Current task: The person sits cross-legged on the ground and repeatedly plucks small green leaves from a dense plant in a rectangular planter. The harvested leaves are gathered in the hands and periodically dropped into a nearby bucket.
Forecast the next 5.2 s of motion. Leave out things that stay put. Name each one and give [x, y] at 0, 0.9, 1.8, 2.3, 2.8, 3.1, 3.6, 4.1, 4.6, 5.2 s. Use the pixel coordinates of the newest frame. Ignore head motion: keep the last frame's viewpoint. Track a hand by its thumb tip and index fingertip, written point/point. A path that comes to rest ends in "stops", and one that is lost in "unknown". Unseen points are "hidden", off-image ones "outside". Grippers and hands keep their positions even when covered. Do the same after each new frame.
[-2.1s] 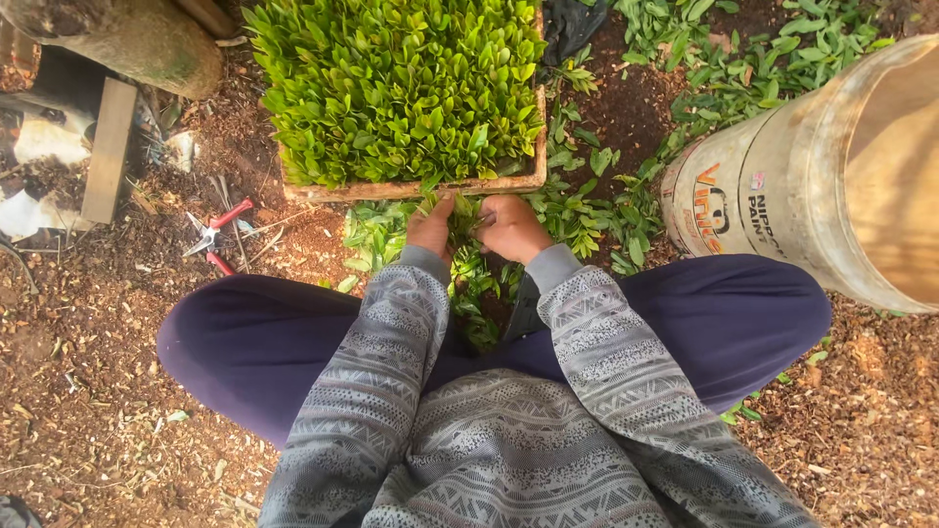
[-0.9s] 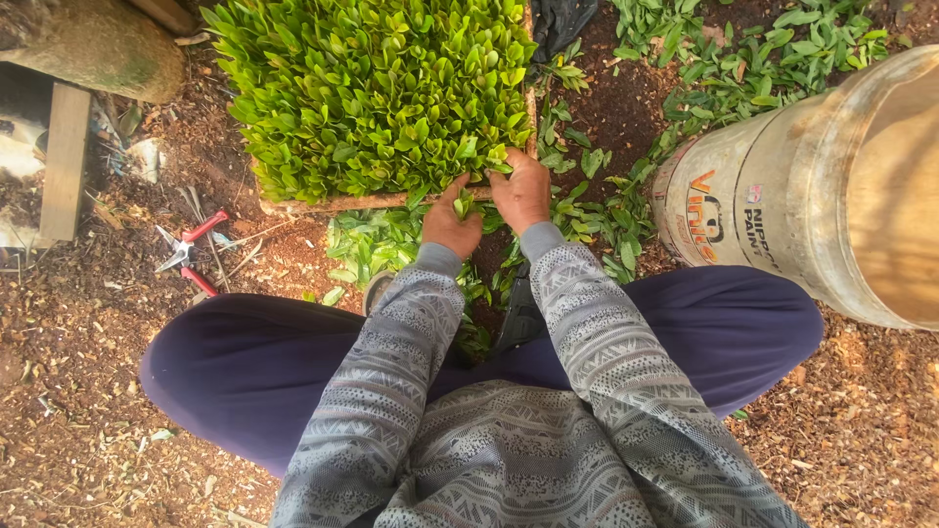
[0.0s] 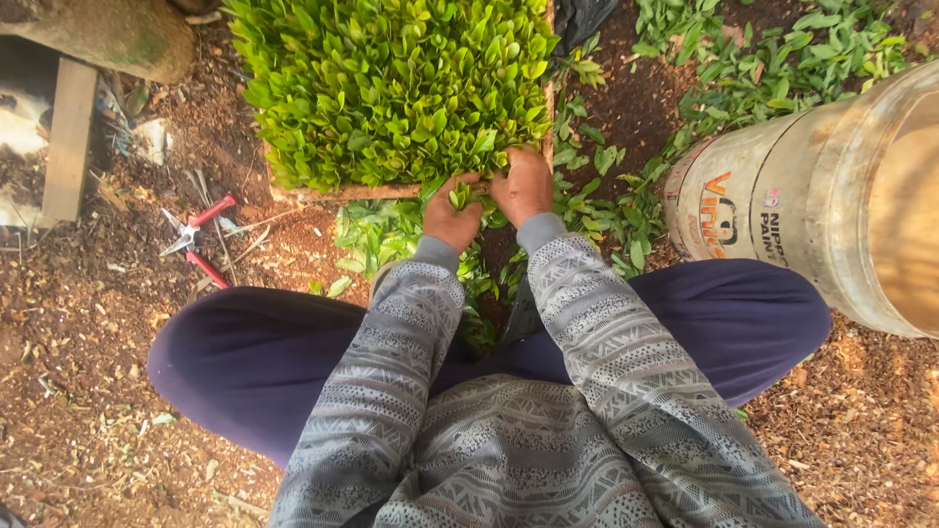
small bunch of green leaf cuttings: [461, 195] [445, 192] [498, 204] [492, 197] [485, 191] [481, 186] [485, 208] [489, 202] [499, 198] [495, 196]
green leafy sprig: hidden hidden [550, 176] [513, 151] [505, 151] [504, 144] hidden hidden hidden hidden
green leafy sprig: hidden hidden hidden hidden hidden hidden hidden [538, 185] [546, 151] [526, 159]
left hand: [475, 207]/[477, 185] [469, 198]/[463, 178] [509, 204]/[510, 171] [477, 216]/[480, 152] [485, 211]/[482, 152] [495, 195]/[490, 152] [486, 188]/[495, 170] [516, 204]/[513, 190] [501, 206]/[507, 174] [495, 207]/[500, 167]
right hand: [498, 174]/[505, 159] [498, 177]/[506, 174] [539, 195]/[539, 191] [507, 161]/[509, 146] [504, 164]/[506, 151] [506, 168]/[508, 166] [495, 232]/[506, 224] [535, 207]/[533, 201] [537, 169]/[539, 161] [528, 174]/[526, 167]

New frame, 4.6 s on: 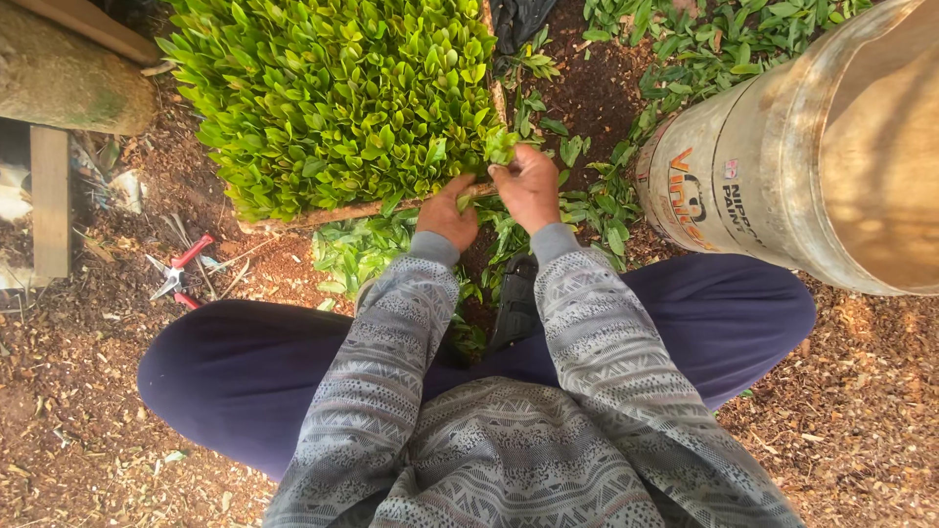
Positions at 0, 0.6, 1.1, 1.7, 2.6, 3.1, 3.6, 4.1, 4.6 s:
small bunch of green leaf cuttings: [465, 201] [460, 199] [459, 196] [456, 193] [456, 218] [447, 206] [447, 203] stops
green leafy sprig: [500, 148] [482, 159] [477, 155] [478, 153] hidden hidden hidden hidden hidden
green leafy sprig: hidden hidden hidden hidden hidden [516, 160] [499, 159] [496, 152] [492, 164]
left hand: [468, 209]/[470, 176] [461, 211]/[461, 171] [459, 209]/[456, 163] [457, 205]/[457, 165] [468, 220]/[469, 207] [462, 206]/[460, 180] [463, 204]/[460, 179] [462, 201]/[459, 177] [455, 198]/[454, 173]
right hand: [494, 168]/[495, 159] [487, 174]/[483, 167] [486, 171]/[487, 163] [485, 174]/[488, 171] [478, 242]/[483, 231] [512, 171]/[517, 175] [506, 173]/[503, 169] [498, 165]/[501, 158] [487, 178]/[491, 167]

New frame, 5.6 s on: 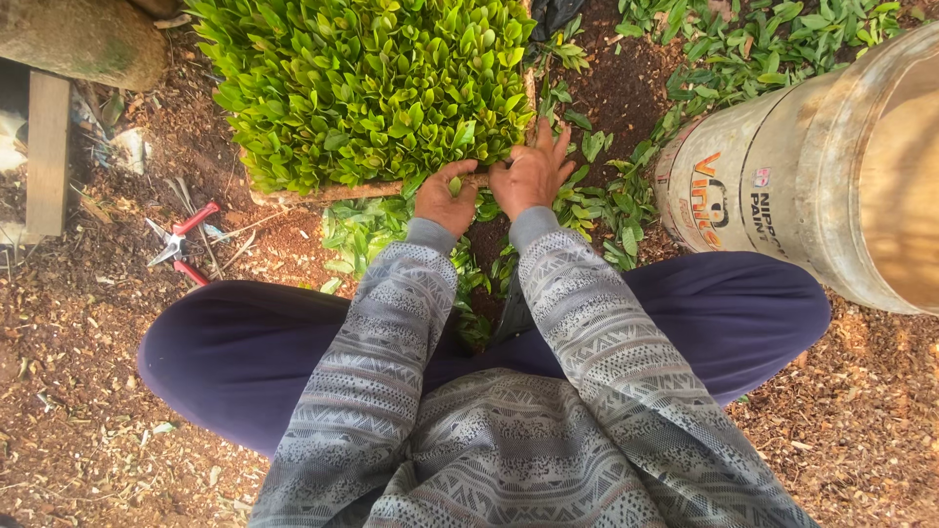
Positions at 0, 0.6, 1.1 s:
small bunch of green leaf cuttings: [455, 185] [464, 198] [467, 203]
left hand: [469, 188]/[473, 166] [457, 176]/[454, 174] [437, 171]/[477, 171]
right hand: [496, 171]/[505, 177] [489, 230]/[491, 208] [473, 234]/[475, 230]

